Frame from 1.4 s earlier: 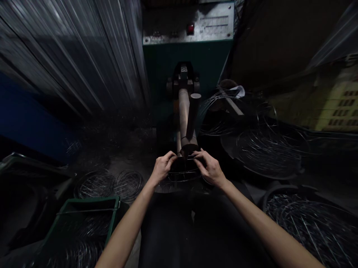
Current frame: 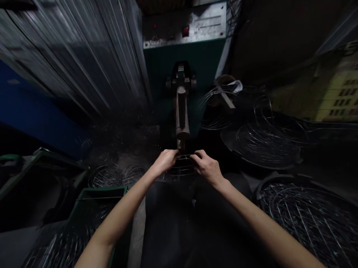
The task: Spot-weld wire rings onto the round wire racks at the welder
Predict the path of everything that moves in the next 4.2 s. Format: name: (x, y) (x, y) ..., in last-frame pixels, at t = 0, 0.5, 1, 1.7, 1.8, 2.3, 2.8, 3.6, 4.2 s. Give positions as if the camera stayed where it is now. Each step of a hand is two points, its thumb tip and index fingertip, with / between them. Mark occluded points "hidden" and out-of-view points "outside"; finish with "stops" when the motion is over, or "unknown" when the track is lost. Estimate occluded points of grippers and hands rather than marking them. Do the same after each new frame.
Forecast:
round wire rack: (180, 166) (181, 163) (180, 159) (180, 158) (180, 158) (186, 160) (181, 161) (181, 160) (178, 155)
left hand: (179, 156)/(181, 158) (180, 155)/(179, 158) (178, 152)/(177, 155) (177, 149)/(177, 152) (177, 148)/(177, 151) (172, 148)/(173, 147) (179, 159)/(180, 155) (177, 158)/(177, 154) (177, 154)/(178, 150)
right hand: (192, 159)/(190, 157) (190, 158)/(189, 156) (189, 154)/(186, 153) (186, 150)/(184, 149) (191, 149)/(189, 147) (202, 153)/(199, 153) (189, 156)/(186, 155) (189, 154)/(188, 154) (188, 150)/(187, 149)

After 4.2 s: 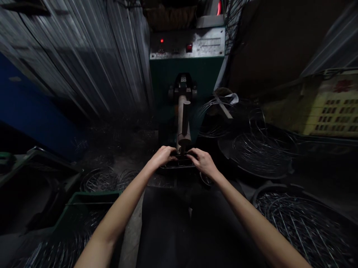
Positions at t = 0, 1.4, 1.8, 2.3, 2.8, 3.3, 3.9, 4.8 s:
right hand: (188, 156)/(187, 155) (187, 161)/(186, 161) (187, 156)/(186, 156) (197, 155)/(196, 154) (196, 159)/(195, 160) (186, 163)/(186, 162) (187, 158)/(186, 157) (207, 159)/(204, 158)

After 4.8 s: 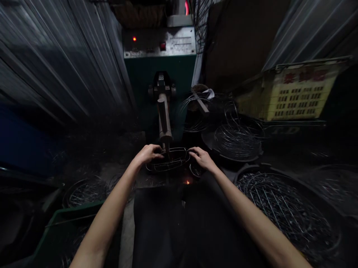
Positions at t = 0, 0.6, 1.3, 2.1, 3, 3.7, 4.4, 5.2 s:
right hand: (191, 152)/(189, 152) (172, 158)/(172, 157) (172, 156)/(172, 156) (171, 151)/(170, 151) (176, 156)/(174, 156) (172, 154)/(172, 153) (171, 152)/(172, 151) (190, 153)/(188, 152)

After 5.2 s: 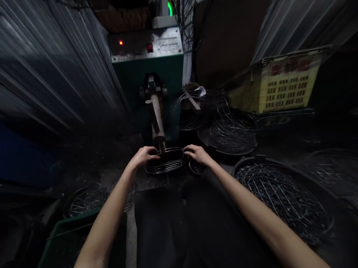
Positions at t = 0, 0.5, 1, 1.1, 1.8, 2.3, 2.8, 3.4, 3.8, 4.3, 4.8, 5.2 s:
left hand: (160, 158)/(158, 154) (160, 159)/(161, 154) (157, 164)/(157, 162) (157, 163)/(157, 162) (157, 163)/(157, 161) (157, 162)/(157, 159) (156, 158)/(156, 155) (155, 157)/(156, 155) (154, 158)/(155, 155) (147, 163)/(147, 160) stops
right hand: (186, 152)/(183, 151) (172, 157)/(170, 158) (182, 154)/(179, 154) (180, 159)/(177, 157) (180, 161)/(177, 160) (179, 159)/(177, 158) (178, 152)/(176, 153) (176, 152)/(174, 151) (188, 153)/(183, 151) (180, 150)/(178, 152) (175, 148)/(174, 151) (174, 150)/(174, 152)

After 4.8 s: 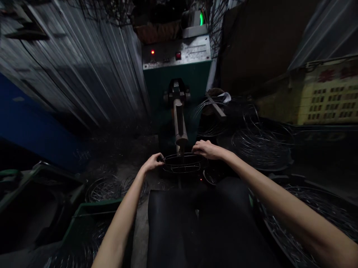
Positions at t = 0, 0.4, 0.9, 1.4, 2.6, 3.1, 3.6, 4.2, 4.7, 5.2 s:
round wire rack: (182, 164) (181, 166) (182, 166) (180, 167) (181, 166) (182, 165) (182, 166) (189, 171) (198, 204) (200, 208)
left hand: (165, 164)/(163, 161) (163, 164)/(162, 161) (163, 164)/(162, 160) (163, 164)/(163, 160) (172, 160)/(175, 157) (173, 159)/(176, 155) (172, 158)/(175, 154) (175, 165)/(177, 158) (180, 197)/(178, 189) (183, 199)/(182, 192)
right hand: (194, 153)/(192, 155) (193, 154)/(193, 156) (194, 154)/(192, 155) (194, 154)/(193, 156) (206, 158)/(203, 158) (205, 157)/(202, 158) (204, 158)/(201, 158) (207, 164)/(204, 164) (220, 192)/(217, 192) (224, 198)/(220, 199)

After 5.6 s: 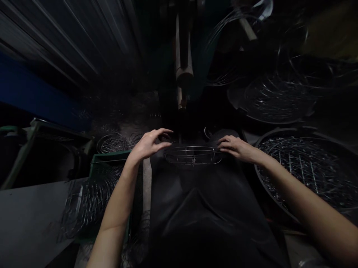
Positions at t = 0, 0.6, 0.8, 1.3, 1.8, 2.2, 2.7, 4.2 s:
thin wire ring: hidden hidden hidden hidden hidden (226, 31) (235, 51) (229, 127)
left hand: (171, 144)/(172, 133) (160, 139)/(163, 132) (159, 139)/(161, 133) (157, 139)/(161, 136) (163, 135)/(166, 132) (155, 139)/(157, 134) (180, 136)/(185, 131) (203, 110)/(189, 81)
right hand: (220, 149)/(216, 150) (221, 151)/(217, 152) (220, 150)/(216, 151) (218, 141)/(214, 143) (233, 10)/(228, 8) (252, 6)/(239, 12) (256, 70)/(253, 67) (264, 142)/(262, 138)

